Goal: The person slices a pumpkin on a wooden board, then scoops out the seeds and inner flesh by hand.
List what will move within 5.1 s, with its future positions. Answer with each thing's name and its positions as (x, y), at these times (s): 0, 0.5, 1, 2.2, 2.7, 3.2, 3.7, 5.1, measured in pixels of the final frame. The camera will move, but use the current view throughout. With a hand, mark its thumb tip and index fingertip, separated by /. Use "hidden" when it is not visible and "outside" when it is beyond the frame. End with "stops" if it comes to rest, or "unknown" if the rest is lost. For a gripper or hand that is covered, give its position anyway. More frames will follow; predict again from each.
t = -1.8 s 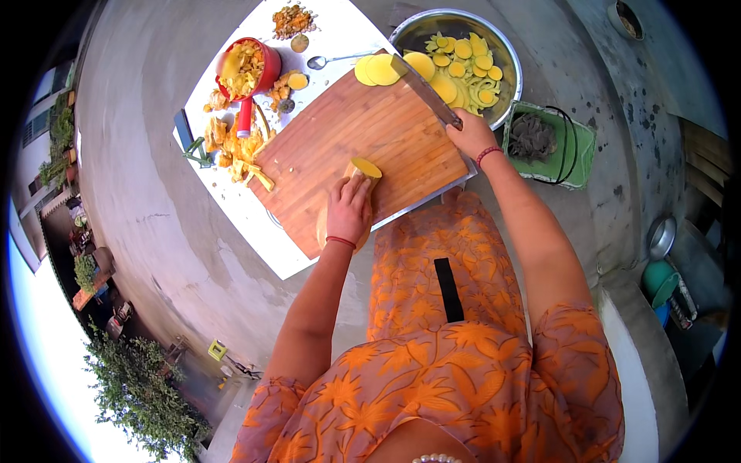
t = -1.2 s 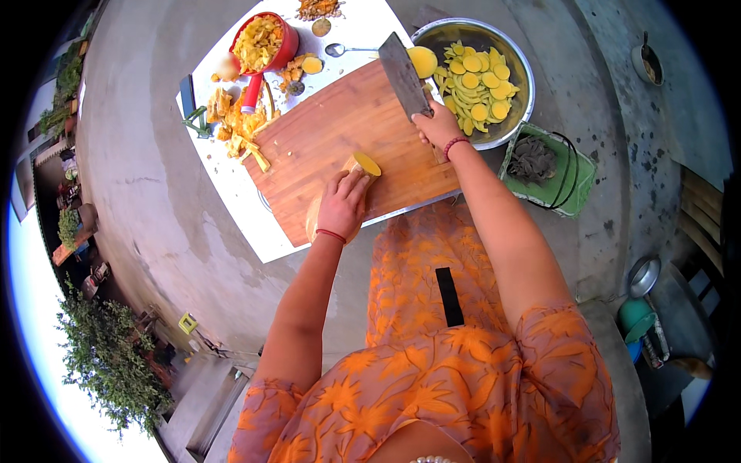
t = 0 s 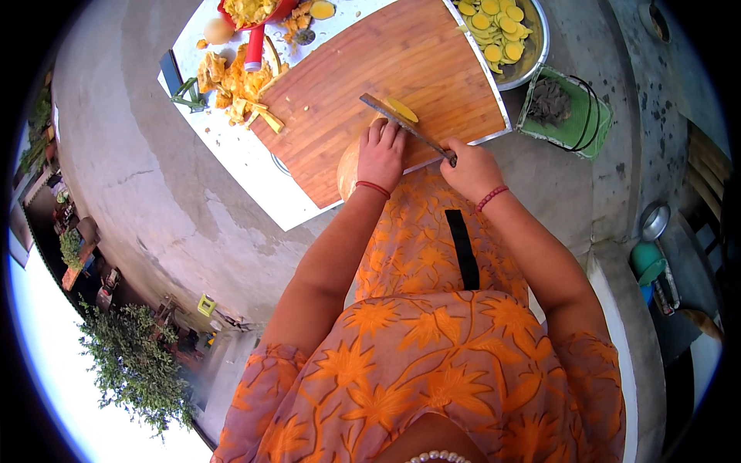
metal cleaver: (402, 123) (392, 117) (373, 94) (391, 116) (395, 107) (398, 124) (384, 99) (390, 110)
right hand: (445, 162)/(446, 151) (436, 152)/(439, 143) (419, 128)/(418, 121) (434, 156)/(438, 148) (430, 145)/(435, 141) (440, 163)/(446, 156) (420, 132)/(424, 125) (430, 147)/(432, 139)

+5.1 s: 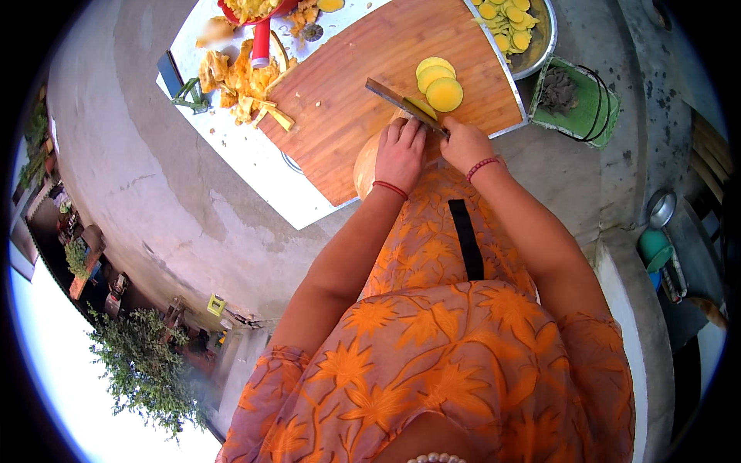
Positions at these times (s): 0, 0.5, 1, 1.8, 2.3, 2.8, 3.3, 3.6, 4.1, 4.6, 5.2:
metal cleaver: (404, 103) (413, 104) (418, 121) (412, 117) (412, 119) (408, 106) (413, 122) (401, 112) (405, 114) (409, 121) (388, 100)
right hand: (446, 141)/(448, 132) (457, 141)/(460, 136) (463, 160)/(467, 152) (456, 152)/(459, 146) (458, 156)/(461, 149) (448, 141)/(452, 136) (457, 162)/(462, 156) (446, 148)/(448, 141) (448, 149)/(452, 143) (452, 158)/(457, 152) (434, 130)/(432, 126)

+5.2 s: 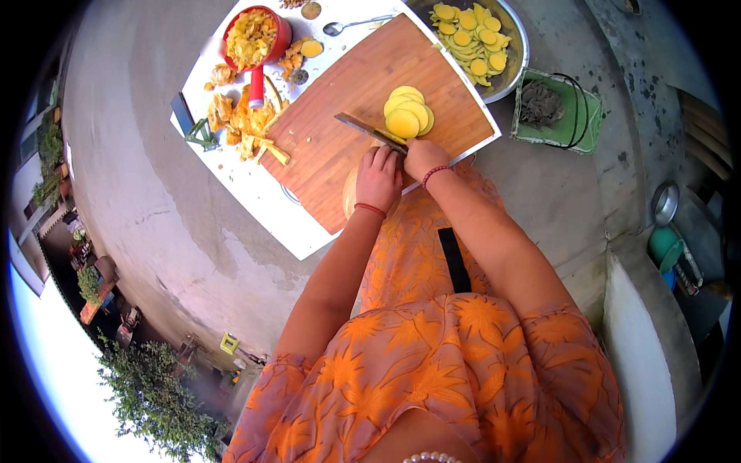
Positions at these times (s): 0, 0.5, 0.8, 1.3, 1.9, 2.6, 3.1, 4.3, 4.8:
metal cleaver: (372, 132) (444, 75) (397, 142) (389, 149) (370, 141) (367, 137) (380, 147) (387, 155) (376, 137)
pile of yellow pumpkin slices: (408, 112) (458, 61) hidden hidden hidden hidden hidden hidden hidden
right hand: (414, 155)/(414, 152) (467, 113)/(468, 103) (439, 168)/(439, 156) (430, 180)/(430, 169) (416, 163)/(415, 156) (409, 159)/(409, 155) (425, 174)/(427, 169) (431, 184)/(433, 177) (416, 163)/(417, 156)

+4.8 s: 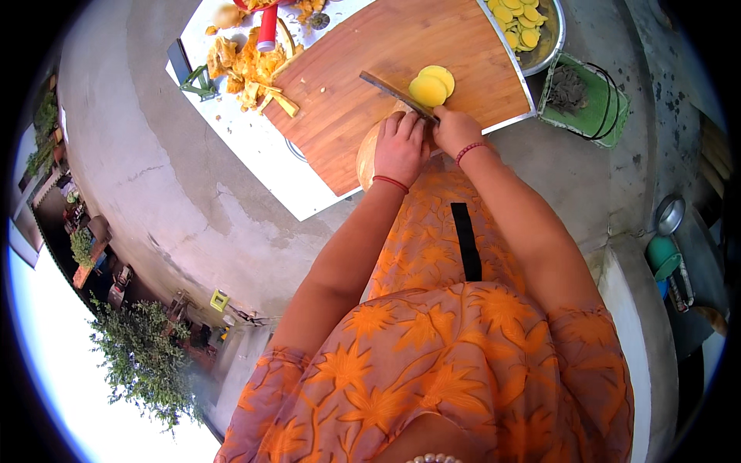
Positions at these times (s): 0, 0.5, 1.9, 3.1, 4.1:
metal cleaver: (397, 95) (409, 116) (405, 107) (399, 112) (400, 100)
right hand: (439, 129)/(440, 121) (453, 153)/(458, 146) (450, 142)/(452, 136) (443, 144)/(445, 139) (437, 136)/(442, 130)

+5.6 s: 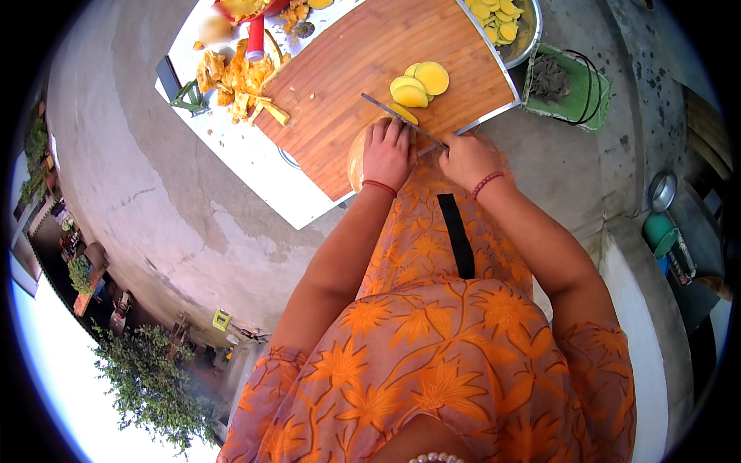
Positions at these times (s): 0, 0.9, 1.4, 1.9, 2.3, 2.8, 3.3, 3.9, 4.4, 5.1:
metal cleaver: (401, 118) (450, 48) (469, 67) (424, 78) (425, 81) (409, 65) (402, 63) (416, 65) (428, 80) (410, 66)
tan long-necked pumpkin: (380, 152) (385, 146) (395, 112) (399, 107) stops
pile of yellow pumpkin slices: (419, 84) (468, 42) hidden hidden hidden hidden hidden hidden hidden hidden
left hand: (411, 145)/(407, 129) (402, 170)/(391, 135) (410, 137)/(353, 119) (427, 108)/(424, 86) (429, 107)/(422, 92) (429, 106)/(424, 84) stops
right hand: (444, 152)/(448, 147) (483, 83)/(482, 76) (481, 113)/(484, 103) (463, 117)/(463, 103) (464, 123)/(467, 114) (453, 103)/(455, 99) (444, 94)/(446, 91) (456, 104)/(458, 101) (474, 119)/(473, 113) (454, 103)/(456, 100)

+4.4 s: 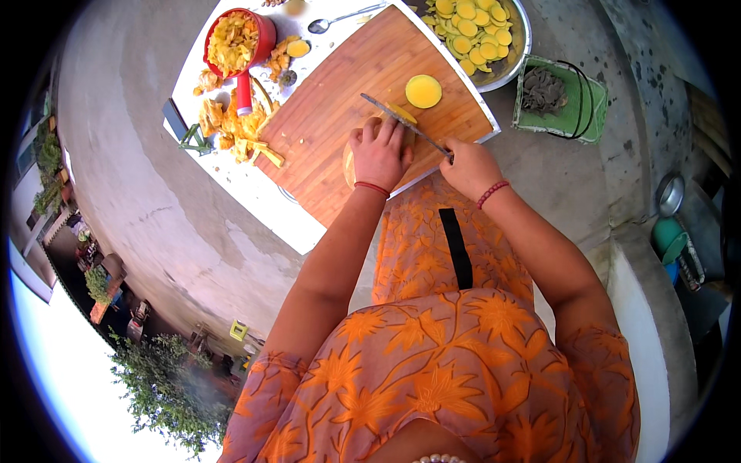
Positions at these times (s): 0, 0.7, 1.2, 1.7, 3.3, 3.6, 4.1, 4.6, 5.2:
metal cleaver: (403, 122) (386, 107) (386, 98) (402, 118) (401, 121) (388, 113) (392, 114) (391, 106) (384, 109)
right hand: (448, 157)/(448, 150) (430, 141)/(433, 137) (423, 130)/(426, 126) (446, 155)/(450, 152) (443, 159)/(447, 158) (431, 144)/(434, 141) stops

